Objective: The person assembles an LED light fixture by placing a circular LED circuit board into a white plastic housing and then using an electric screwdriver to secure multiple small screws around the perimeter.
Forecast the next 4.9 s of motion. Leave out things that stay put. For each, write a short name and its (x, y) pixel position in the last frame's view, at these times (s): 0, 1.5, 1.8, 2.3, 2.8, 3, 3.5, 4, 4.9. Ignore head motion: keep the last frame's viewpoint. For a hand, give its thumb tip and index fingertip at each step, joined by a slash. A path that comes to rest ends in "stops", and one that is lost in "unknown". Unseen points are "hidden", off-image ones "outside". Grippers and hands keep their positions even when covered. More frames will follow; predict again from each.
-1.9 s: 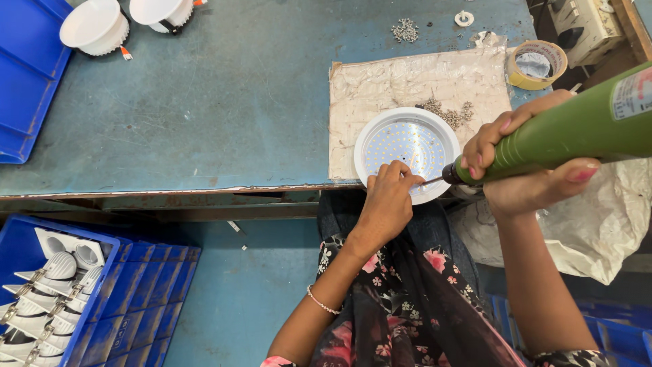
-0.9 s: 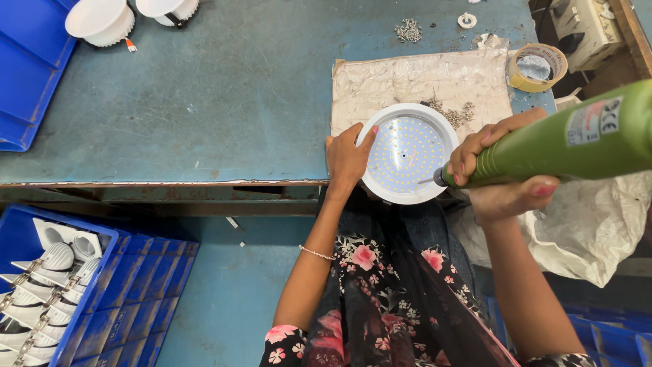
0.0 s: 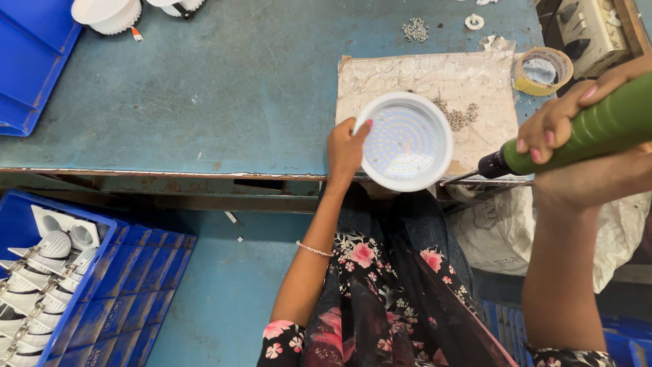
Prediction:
green electric screwdriver: (591, 127) (531, 93) (523, 117) (514, 85) (541, 61) (532, 65) (531, 87) (531, 110) (551, 53)
white round housing with LED board: (403, 142) (389, 149) (393, 149) (389, 149) (379, 146) (379, 146) (387, 150) stops
left hand: (371, 123)/(363, 136) (338, 120)/(337, 123) (344, 121)/(343, 122) (351, 123)/(345, 122) (375, 151)/(377, 143) (376, 147)/(380, 142) (365, 134)/(357, 134) (367, 121)/(361, 127) (376, 145)/(368, 145)
right hand: outside/(583, 127) (563, 117)/(493, 104) (534, 153)/(483, 113) (508, 130)/(461, 107) (611, 77)/(514, 77) (578, 89)/(494, 83) (553, 115)/(484, 101) (535, 148)/(479, 110) (607, 77)/(508, 75)

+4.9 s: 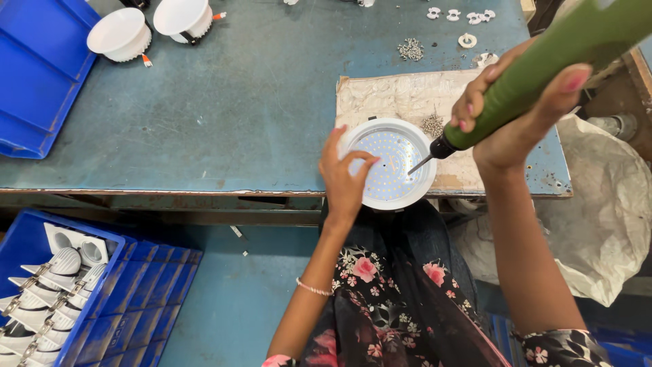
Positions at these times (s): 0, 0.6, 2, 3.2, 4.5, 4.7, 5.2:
green electric screwdriver: (535, 73) (549, 83) (536, 91) (526, 95) (527, 53) (511, 32) (498, 35)
left hand: (376, 160)/(369, 160) (412, 187)/(410, 183) (395, 191)/(414, 182) (356, 150)/(345, 133) (353, 141)/(351, 139) stops
right hand: (587, 96)/(498, 93) (630, 107)/(512, 100) (548, 125)/(484, 107) (515, 139)/(471, 117) (554, 80)/(489, 73) (528, 56)/(477, 53) (515, 52)/(463, 58)

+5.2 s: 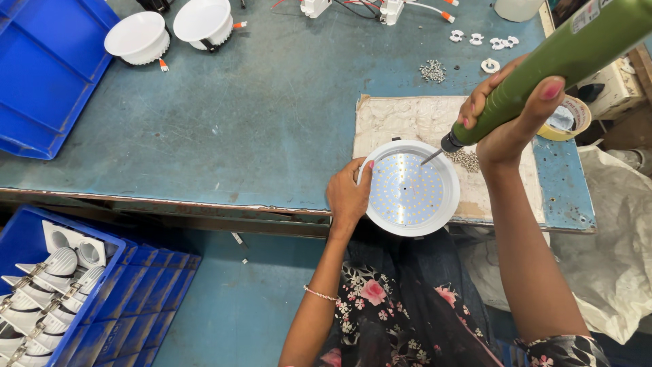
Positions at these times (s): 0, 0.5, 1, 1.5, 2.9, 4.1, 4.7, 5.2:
green electric screwdriver: (540, 71) (512, 58) (493, 52) (507, 57) (441, 64) (515, 119) (502, 143) (492, 157)
right hand: (562, 92)/(497, 89) (538, 88)/(466, 93) (518, 78)/(454, 87) (539, 87)/(456, 87) (471, 85)/(406, 101) (559, 158)/(466, 145) (518, 182)/(457, 153) (467, 204)/(438, 171)

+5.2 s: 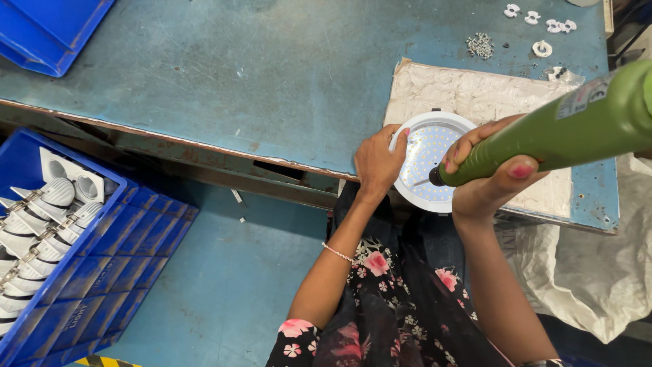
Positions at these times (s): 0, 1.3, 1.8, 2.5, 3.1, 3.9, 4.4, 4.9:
green electric screwdriver: (550, 133) outside stops
white round housing with LED board: (438, 161) (585, 235) outside hidden hidden hidden hidden hidden
white round housing with LED board: hidden outside outside outside (491, 191) (471, 173) (470, 175) (468, 181)
left hand: (405, 130)/(403, 130) (554, 194)/(554, 177) outside outside (451, 220)/(432, 197) (441, 153)/(435, 142) (452, 148)/(438, 148) (450, 171)/(440, 146)
right hand: (525, 173)/(486, 141) (636, 257)/(609, 246) outside outside (522, 202)/(524, 180) (502, 182)/(514, 149) (490, 195)/(517, 153) (502, 185)/(515, 158)

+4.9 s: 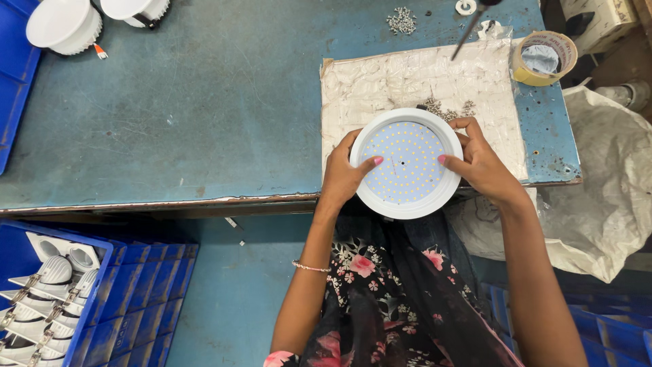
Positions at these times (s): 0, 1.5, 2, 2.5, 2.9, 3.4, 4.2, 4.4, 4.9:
green electric screwdriver: (484, 5) (484, 5) (484, 5) (484, 5) (484, 5) outside outside outside (585, 124)
white round housing with LED board: (405, 163) (400, 165) (399, 166) (396, 168) (388, 161) (398, 165) stops
left hand: (383, 159)/(370, 134) (382, 168)/(369, 132) (383, 172)/(365, 124) (380, 163)/(365, 117) (360, 96)/(355, 87) (420, 97)/(419, 92) (449, 91)/(446, 84) (466, 106)/(454, 101) (431, 201)/(425, 171)
right hand: (437, 160)/(445, 129) (418, 187)/(442, 126) (421, 188)/(437, 126) (430, 143)/(422, 124) (421, 131)/(422, 110) outside outside outside outside/(577, 122)

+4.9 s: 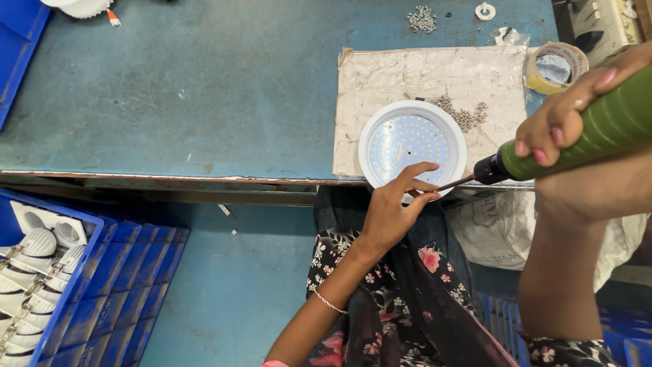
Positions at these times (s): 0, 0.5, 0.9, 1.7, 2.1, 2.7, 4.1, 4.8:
green electric screwdriver: (596, 127) (613, 127) (617, 116) (592, 122) (588, 120) (567, 118) outside (651, 104)
left hand: (436, 195)/(434, 165) (434, 193)/(433, 165) (432, 185)/(430, 161) (409, 193)/(435, 151) (380, 146)/(371, 117) (376, 127)/(376, 116) (480, 102)/(478, 105) (446, 177)/(445, 151)
right hand: outside/(590, 123) outside/(592, 121) outside/(585, 124) (648, 178)/(539, 134) (643, 172)/(540, 129) (586, 166)/(506, 121) outside outside/(612, 116)

